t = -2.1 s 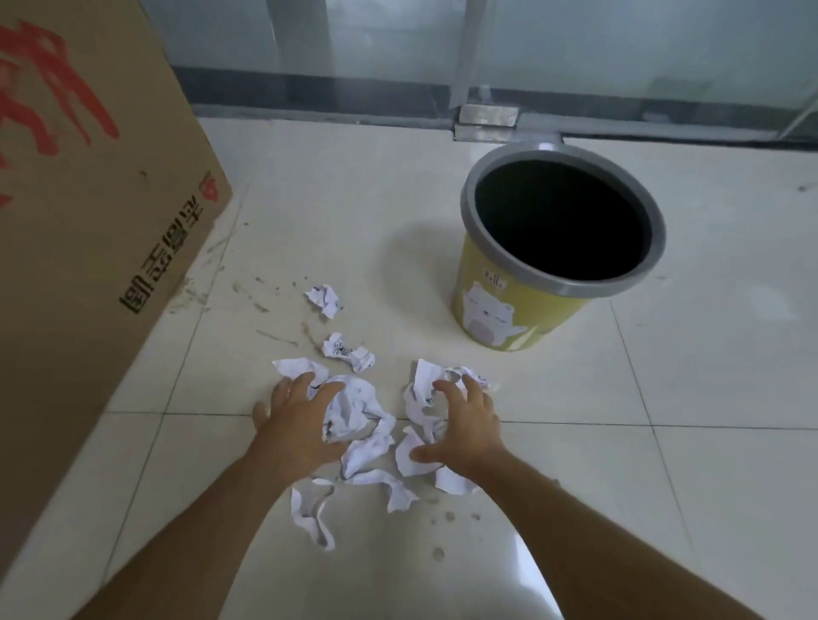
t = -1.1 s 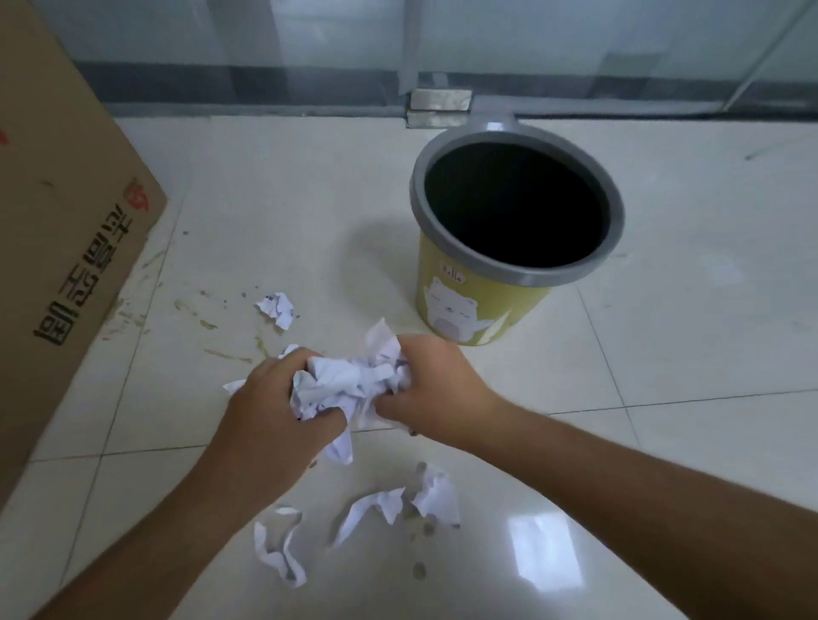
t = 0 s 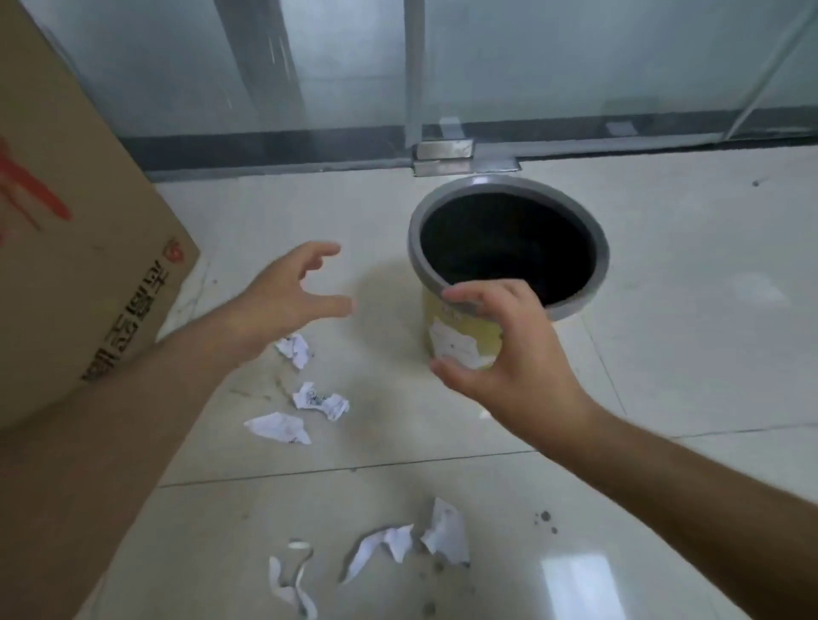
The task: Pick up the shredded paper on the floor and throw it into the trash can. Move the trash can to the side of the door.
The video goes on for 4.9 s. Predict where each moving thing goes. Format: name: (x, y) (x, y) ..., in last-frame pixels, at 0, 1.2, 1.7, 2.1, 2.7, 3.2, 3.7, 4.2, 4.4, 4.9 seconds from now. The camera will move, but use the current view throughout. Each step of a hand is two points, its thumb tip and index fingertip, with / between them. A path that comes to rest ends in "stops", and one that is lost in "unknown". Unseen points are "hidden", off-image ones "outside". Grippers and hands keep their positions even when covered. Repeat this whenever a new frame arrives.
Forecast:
small crumpled paper scrap: (294, 349) (294, 349) (294, 349) (294, 349) (294, 349) (309, 344) (328, 338) (512, 187) (489, 267) hidden
crumpled paper scrap with black print: (321, 401) (332, 416) (480, 149) hidden hidden hidden hidden hidden hidden hidden
flat pointed paper scrap: (279, 428) (329, 463) (503, 222) hidden hidden hidden hidden hidden hidden hidden
bent paper strip: (380, 547) (377, 485) (583, 140) (542, 225) hidden hidden hidden hidden hidden hidden
wide white paper scrap: (446, 532) hidden (600, 250) (570, 264) hidden hidden hidden hidden hidden hidden
curled thin paper strip: (293, 582) (293, 582) (293, 582) (293, 582) (293, 582) (347, 497) (398, 418) (582, 189) (539, 268) hidden
left hand: (359, 303)/(343, 249) (334, 449)/(324, 443) (490, 214)/(495, 194) (513, 211)/(510, 153) (302, 402)/(302, 340) (289, 383)/(301, 365) (335, 348)/(336, 345) (524, 216)/(529, 187) (504, 246)/(507, 193) (385, 227)/(349, 209)
right hand: (430, 370)/(441, 296) (387, 484)/(392, 481) (588, 170)/(584, 156) (527, 177)/(581, 175) (266, 593)/(286, 502) outside/(297, 606) (368, 430)/(378, 426) (534, 196)/(568, 173) (514, 223)/(561, 178) (591, 244)/(643, 220)

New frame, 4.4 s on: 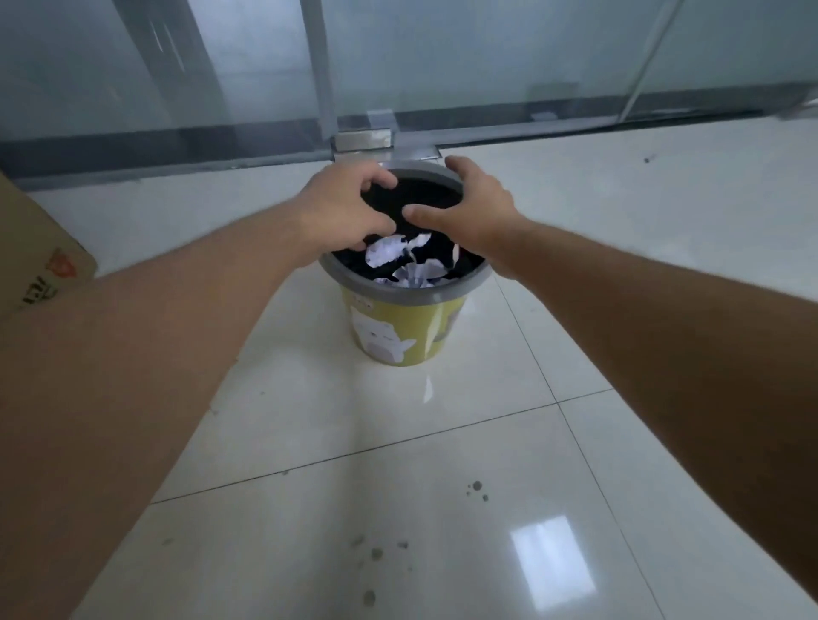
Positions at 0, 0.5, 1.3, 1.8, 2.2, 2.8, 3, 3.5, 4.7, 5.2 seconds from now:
left hand: (394, 228)/(395, 176) (276, 219)/(240, 204) (327, 236)/(326, 223) unknown
right hand: (397, 204)/(444, 159) (483, 222)/(529, 196) (498, 252)/(493, 225) outside unknown

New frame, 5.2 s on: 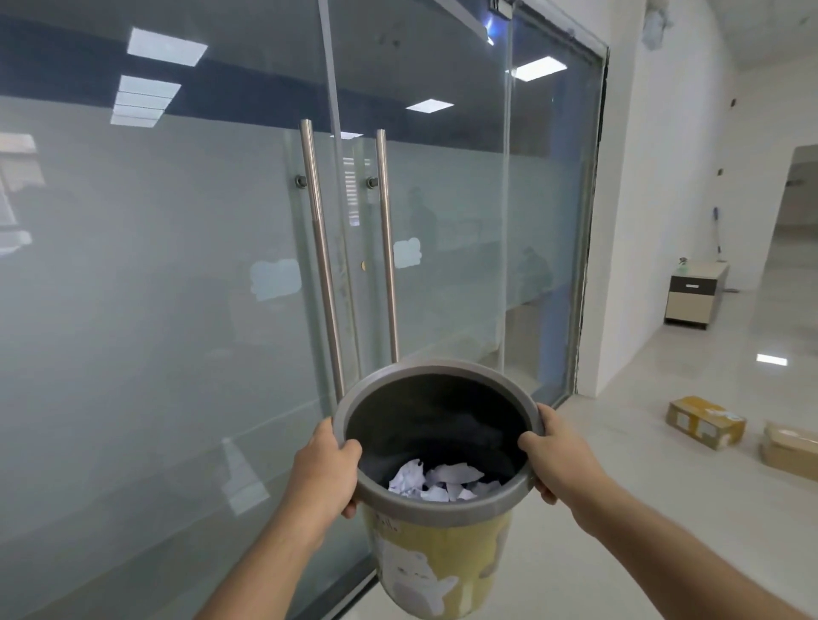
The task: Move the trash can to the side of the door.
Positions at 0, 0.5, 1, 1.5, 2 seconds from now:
yellow trash can with gray rim: (437, 479) (443, 547) outside outside outside
left hand: (349, 441)/(355, 429) (372, 538)/(372, 515) outside outside outside
right hand: (529, 445)/(511, 416) (514, 548)/(506, 518) outside outside outside

